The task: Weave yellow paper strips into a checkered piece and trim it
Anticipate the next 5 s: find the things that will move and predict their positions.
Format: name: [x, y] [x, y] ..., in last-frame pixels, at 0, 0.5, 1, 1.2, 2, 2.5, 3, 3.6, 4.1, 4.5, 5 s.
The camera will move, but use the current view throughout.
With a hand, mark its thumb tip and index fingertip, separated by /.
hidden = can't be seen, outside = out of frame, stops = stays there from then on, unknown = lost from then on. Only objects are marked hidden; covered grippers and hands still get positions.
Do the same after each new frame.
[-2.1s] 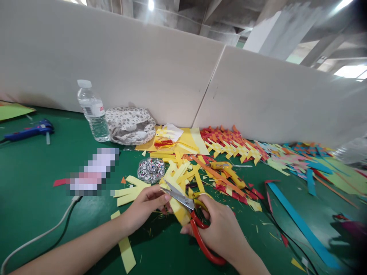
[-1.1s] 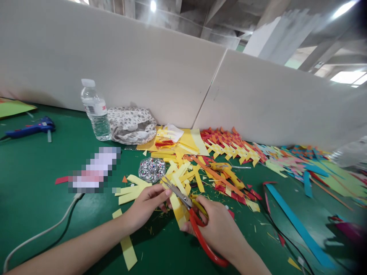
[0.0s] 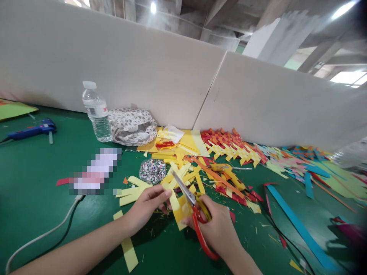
red and yellow handled scissors: [196, 208] [211, 200] [217, 198] [221, 199] [211, 201] [204, 202] [200, 207] [198, 209] stops
yellow checkered woven paper piece: [180, 207] [185, 198] [186, 201] [186, 200] [188, 227] [179, 198] [181, 207] [179, 210] [178, 210] [179, 210] [179, 206]
left hand: [173, 191]/[173, 201] [174, 195]/[173, 193] [177, 201]/[169, 195] [176, 199]/[168, 193] [184, 221]/[180, 215] [176, 195]/[168, 193] [178, 197]/[172, 199] [175, 196]/[170, 200] [175, 195]/[172, 198] [176, 194]/[171, 199] [174, 191]/[168, 195]
right hand: [186, 215]/[203, 216] [192, 204]/[201, 200] [194, 205]/[205, 200] [198, 200]/[208, 198] [190, 214]/[199, 204] [197, 209]/[202, 190] [194, 220]/[200, 195] [193, 220]/[199, 204] [192, 219]/[199, 206] [190, 220]/[204, 213] [189, 217]/[207, 215]

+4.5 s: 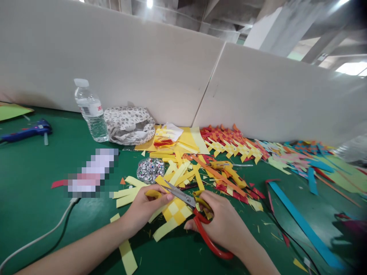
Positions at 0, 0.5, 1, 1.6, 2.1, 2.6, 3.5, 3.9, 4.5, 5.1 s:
red and yellow handled scissors: [196, 208] [196, 207] [194, 207] [194, 208] [192, 208] [191, 208] [206, 199] [215, 195] [222, 193] [224, 193]
yellow checkered woven paper piece: [177, 211] [177, 207] [175, 208] [174, 209] [172, 210] [171, 211] [176, 208] [183, 206] [187, 197] [189, 192]
left hand: [173, 194]/[169, 199] [171, 191]/[166, 196] [169, 189]/[165, 193] [167, 186]/[163, 195] [168, 188]/[165, 196] [171, 189]/[168, 199] [174, 191]/[167, 197] [173, 192]/[171, 186] [174, 194]/[169, 186] [174, 196]/[171, 180]
right hand: [189, 220]/[203, 213] [188, 217]/[206, 215] [186, 218]/[198, 211] [186, 221]/[200, 216] [184, 223]/[199, 215] [182, 222]/[197, 216] [186, 208]/[195, 201] [193, 200]/[203, 196] [199, 195]/[209, 192] [199, 195]/[209, 192]

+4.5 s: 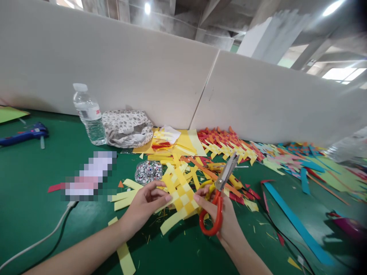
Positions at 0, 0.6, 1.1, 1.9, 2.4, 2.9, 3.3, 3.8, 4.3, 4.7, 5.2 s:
red and yellow handled scissors: [218, 194] [220, 193] [219, 194] [228, 195] [217, 200] [206, 202] [202, 202] [200, 202] [218, 196] [201, 204] [208, 197]
yellow checkered woven paper piece: [185, 199] [186, 193] [187, 201] [174, 207] [178, 213] [174, 211] [175, 218] [178, 223] [177, 222] [176, 222] [175, 216]
left hand: [172, 196]/[167, 187] [172, 197]/[169, 182] [172, 200]/[163, 171] [171, 196]/[174, 196] [176, 205]/[178, 206] [175, 201]/[175, 201] [179, 210]/[174, 210] [181, 214]/[171, 216] [180, 213]/[170, 215] [179, 213]/[169, 214] [177, 209]/[169, 210]
right hand: [196, 196]/[206, 193] [196, 196]/[206, 193] [196, 195]/[207, 195] [204, 190]/[213, 192] [193, 200]/[205, 198] [185, 205]/[196, 201] [182, 214]/[192, 201] [181, 215]/[193, 201] [190, 202]/[204, 197] [181, 218]/[189, 203] [188, 210]/[198, 199]

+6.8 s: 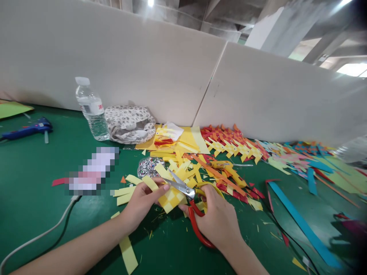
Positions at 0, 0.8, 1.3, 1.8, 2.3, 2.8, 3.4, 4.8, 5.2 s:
red and yellow handled scissors: [194, 199] [192, 201] [192, 201] [193, 201] [194, 199] [211, 194] [200, 204] [190, 203] [190, 203]
yellow checkered woven paper piece: [171, 197] [170, 200] [170, 202] [170, 202] [171, 203] [173, 202] [173, 223] [177, 206] [177, 206]
left hand: [169, 185]/[166, 184] [171, 188]/[169, 190] [169, 188]/[167, 190] [169, 190]/[168, 191] [169, 185]/[169, 191] [166, 180]/[163, 190] [178, 198]/[178, 200] [170, 187]/[168, 190] [171, 187]/[169, 190]
right hand: [190, 203]/[200, 195] [190, 205]/[198, 198] [190, 206]/[199, 197] [187, 207]/[199, 196] [189, 203]/[200, 194] [200, 197]/[213, 189] [185, 210]/[193, 203] [187, 208]/[196, 200] [186, 210]/[194, 202]

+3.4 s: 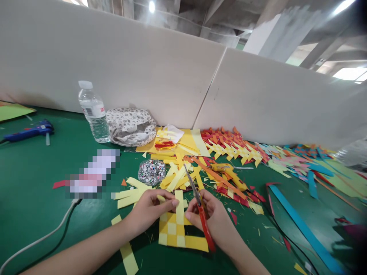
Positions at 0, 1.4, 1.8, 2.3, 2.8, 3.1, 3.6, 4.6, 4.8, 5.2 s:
red and yellow handled scissors: [201, 208] [190, 207] [190, 207] [191, 207] [191, 208] [191, 208] [191, 208] [197, 201] [195, 203] [191, 207]
yellow checkered woven paper piece: [174, 228] [178, 209] [178, 210] [177, 211] [176, 212] [176, 212] [177, 213] [174, 216] [172, 218] [170, 215]
left hand: [179, 202]/[178, 204] [171, 190]/[169, 193] [171, 190]/[169, 194] [172, 190]/[171, 192] [172, 191]/[170, 192] [171, 191]/[171, 192] [174, 194]/[173, 196] [175, 197]/[168, 186] [175, 193]/[171, 196] [170, 192]/[169, 192]
right hand: [186, 214]/[193, 206] [188, 212]/[196, 203] [187, 214]/[194, 205] [187, 216]/[198, 215] [187, 217]/[201, 217] [186, 215]/[200, 216] [187, 215]/[198, 216] [193, 207]/[201, 200] [192, 210]/[199, 199] [187, 214]/[196, 204]

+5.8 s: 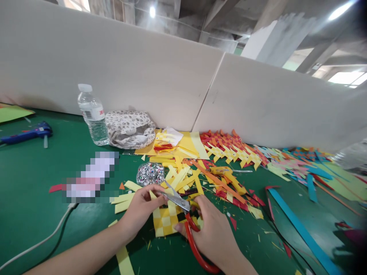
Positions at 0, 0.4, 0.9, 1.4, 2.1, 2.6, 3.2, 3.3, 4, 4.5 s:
red and yellow handled scissors: [189, 212] [189, 213] [189, 214] [190, 213] [200, 208] [207, 203] [206, 203] [210, 203] [193, 208] [191, 210]
yellow checkered woven paper piece: [166, 219] [164, 219] [163, 219] [163, 220] [164, 220] [165, 219] [167, 217] [171, 220] [171, 208] [171, 212]
left hand: [169, 195]/[166, 194] [169, 193]/[164, 197] [168, 193]/[165, 196] [169, 194]/[166, 197] [170, 194]/[168, 193] [172, 200]/[166, 195] [172, 202]/[164, 195] [175, 207]/[167, 198] [169, 195]/[167, 194] [171, 200]/[168, 198]
right hand: [184, 221]/[193, 210] [184, 223]/[196, 219] [184, 224]/[199, 224] [184, 222]/[199, 223] [190, 210]/[204, 215] [191, 205]/[197, 206] [189, 208]/[199, 202] [191, 206]/[200, 200] [190, 215]/[199, 206] [188, 217]/[197, 208]

